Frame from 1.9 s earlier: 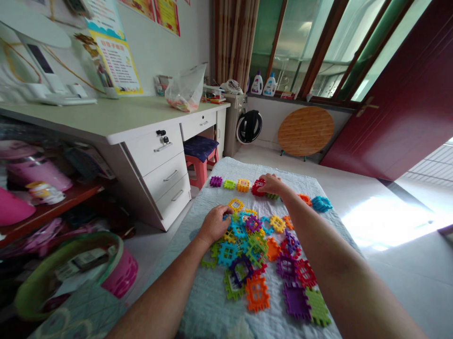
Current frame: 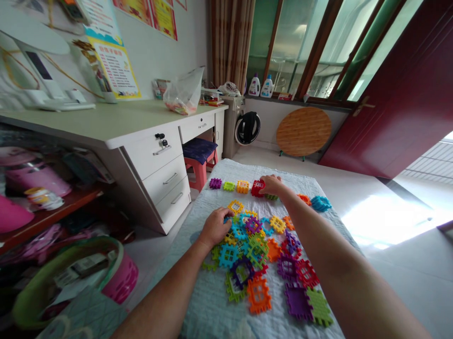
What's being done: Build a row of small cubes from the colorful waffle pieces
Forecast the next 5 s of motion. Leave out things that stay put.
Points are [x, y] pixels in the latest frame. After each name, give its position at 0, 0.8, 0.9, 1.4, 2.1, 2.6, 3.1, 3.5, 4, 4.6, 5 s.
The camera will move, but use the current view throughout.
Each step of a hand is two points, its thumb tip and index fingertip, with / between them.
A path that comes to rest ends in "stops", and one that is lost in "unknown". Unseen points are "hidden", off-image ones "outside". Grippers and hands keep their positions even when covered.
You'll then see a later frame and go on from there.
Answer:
solid orange waffle piece: [273, 250] [273, 250] [273, 250] [273, 250] [274, 251] [284, 235] [289, 236] [290, 239] [304, 221] [299, 224] [297, 223]
right hand: [259, 193]/[260, 184] [301, 217]/[299, 205] [306, 226]/[304, 214] [298, 232]/[289, 216] [272, 263]/[272, 249] [290, 236]/[286, 223] [286, 242]/[285, 228] [288, 246]/[284, 229] [302, 227]/[299, 215] [296, 232]/[293, 219] [296, 233]/[293, 221]

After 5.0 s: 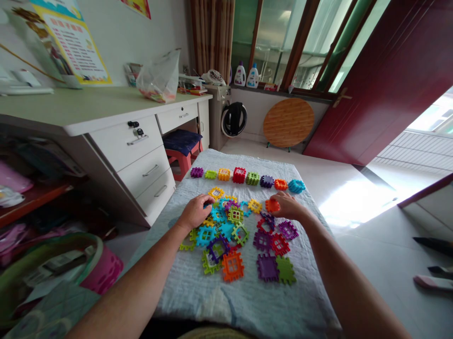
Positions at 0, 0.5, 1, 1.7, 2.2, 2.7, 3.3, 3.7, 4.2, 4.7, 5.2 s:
solid orange waffle piece: [273, 204] [284, 185] [281, 181] stops
orange waffle frame piece: [272, 207] [283, 186] [280, 182] hidden hidden hidden hidden hidden hidden hidden hidden
yellow waffle window piece: [255, 206] [255, 206] [255, 206] [255, 206] [255, 206] [260, 204] [267, 208] stops
yellow waffle frame piece: [216, 194] [216, 194] [216, 194] [216, 194] [216, 194] [216, 194] [216, 194] [214, 197] [213, 197] [222, 203] [239, 210]
left hand: [210, 206]/[215, 204] [210, 206]/[215, 204] [210, 206]/[215, 204] [210, 206]/[215, 204] [210, 206]/[215, 204] [213, 205]/[217, 203] [207, 199]/[216, 190] [209, 203]/[213, 200] [209, 191]/[211, 193] [225, 194]/[224, 197] [244, 216]/[244, 205]
right hand: [272, 213]/[270, 203] [283, 194]/[282, 184] [284, 187]/[280, 178] [284, 189]/[283, 177] [266, 213]/[266, 201] [263, 212]/[262, 198] [272, 212]/[268, 205] [272, 211]/[268, 205] [272, 210]/[269, 204] [242, 218]/[245, 197] [244, 215]/[241, 208]

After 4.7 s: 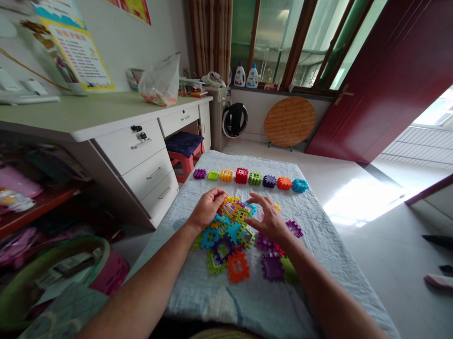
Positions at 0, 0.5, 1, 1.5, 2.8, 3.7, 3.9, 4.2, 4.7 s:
yellow waffle window piece: [276, 207] [276, 207] [276, 207] [276, 207] [272, 211] [265, 207] [258, 210] [256, 215] [253, 215]
yellow waffle frame piece: [225, 203] [243, 211] [242, 223] [275, 205] [273, 208] [264, 204] [257, 207] [255, 212] [253, 212]
left hand: [228, 195]/[228, 197] [248, 216]/[247, 206] [245, 215]/[241, 199] [229, 202]/[229, 196] [225, 204]/[227, 200] [234, 210]/[237, 201] [244, 218]/[250, 197] [252, 222]/[254, 206] [253, 222]/[256, 202]
right hand: [246, 218]/[248, 197] [247, 215]/[245, 209] [239, 231]/[232, 210] [271, 210]/[275, 200] [268, 213]/[275, 206] [260, 211]/[265, 201] [256, 214]/[258, 201] [254, 219]/[254, 205] [252, 221]/[252, 206]

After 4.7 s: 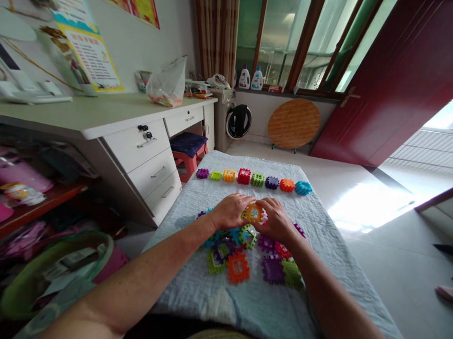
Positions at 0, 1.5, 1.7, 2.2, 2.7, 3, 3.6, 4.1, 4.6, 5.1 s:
yellow waffle window piece: [254, 214] [229, 168] [230, 170] [230, 170] [231, 171] [231, 172] hidden hidden hidden hidden
yellow waffle frame piece: [254, 213] [229, 168] [229, 169] [230, 169] stops
green waffle window piece: [245, 218] [245, 218] [245, 218] [245, 218] [245, 218] [245, 218] [245, 218] [256, 213] [264, 215] [267, 209]
left hand: [254, 223]/[258, 203] [223, 175]/[226, 168] [223, 174]/[226, 170] [224, 175]/[227, 171] [225, 178]/[228, 171] [227, 178]/[230, 169] [236, 208]/[242, 200] [238, 207]/[246, 196] [233, 219]/[237, 205] [226, 208]/[229, 199]
right hand: [254, 221]/[254, 207] [263, 216]/[262, 198] [265, 216]/[263, 199] [267, 215]/[264, 202] [266, 215]/[264, 202] [266, 215]/[264, 203] [256, 220]/[252, 208] [263, 214]/[261, 215] [260, 220]/[263, 213] [265, 215]/[265, 199]

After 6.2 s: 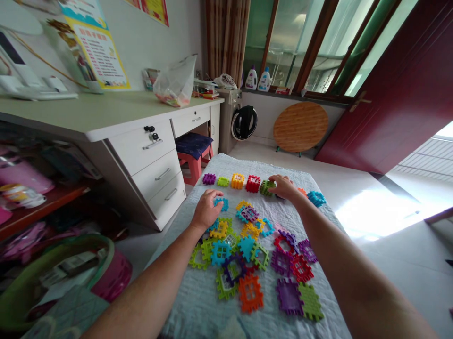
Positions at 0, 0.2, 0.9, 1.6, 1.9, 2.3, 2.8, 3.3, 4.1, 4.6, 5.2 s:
dark purple waffle frame piece: [234, 269] [234, 269] [234, 269] [234, 269] [234, 269] [234, 269] [234, 269] [241, 254] [281, 220] [290, 217] [287, 228]
blue waffle window piece: [221, 252] [221, 252] [221, 252] [221, 252] [221, 252] [221, 252] [221, 252] [234, 244] [266, 252] stops
blue waffle piece: [221, 203] [221, 204] [221, 209] [221, 212] [220, 213] [218, 210] [217, 209] stops
left hand: [221, 202]/[224, 196] [222, 204]/[225, 198] [219, 218]/[222, 209] [226, 221]/[225, 210] [218, 207]/[219, 213] [215, 211]/[216, 204] [214, 217]/[216, 206] [216, 216]/[219, 208] [229, 243]/[230, 232] [230, 243]/[232, 232] [230, 231]/[233, 219]
right hand: [270, 190]/[269, 182] [270, 190]/[269, 180] [259, 237]/[252, 222] [264, 228]/[263, 230] [256, 229]/[254, 215] [256, 226]/[250, 220] [253, 239]/[247, 233] [242, 251]/[236, 245] [284, 220]/[283, 211] [293, 215]/[291, 209] [261, 240]/[251, 229]

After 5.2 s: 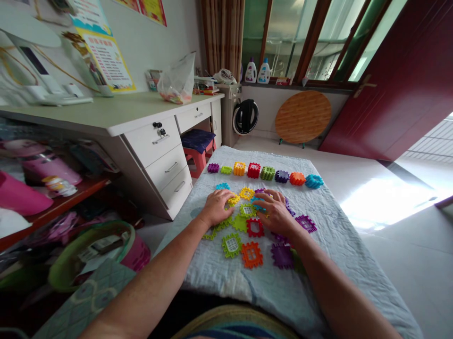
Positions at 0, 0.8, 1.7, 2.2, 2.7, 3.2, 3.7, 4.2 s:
blue waffle window piece: [256, 203] [256, 203] [256, 203] [256, 203] [263, 204] [271, 204] stops
lime green waffle lattice piece: [224, 222] [224, 222] [224, 216] [227, 203] [233, 200] [253, 206] [258, 217] [258, 216]
left hand: [234, 208]/[236, 198] [235, 193]/[237, 194] [224, 230]/[229, 210] [231, 211]/[234, 197] [234, 199]/[236, 193] [250, 211]/[253, 203] [256, 226]/[250, 212] [260, 226]/[245, 216]
right hand: [261, 213]/[252, 205] [256, 207]/[252, 207] [258, 213]/[255, 199] [262, 205]/[255, 198] [254, 207]/[251, 197] [266, 202]/[261, 197] stops

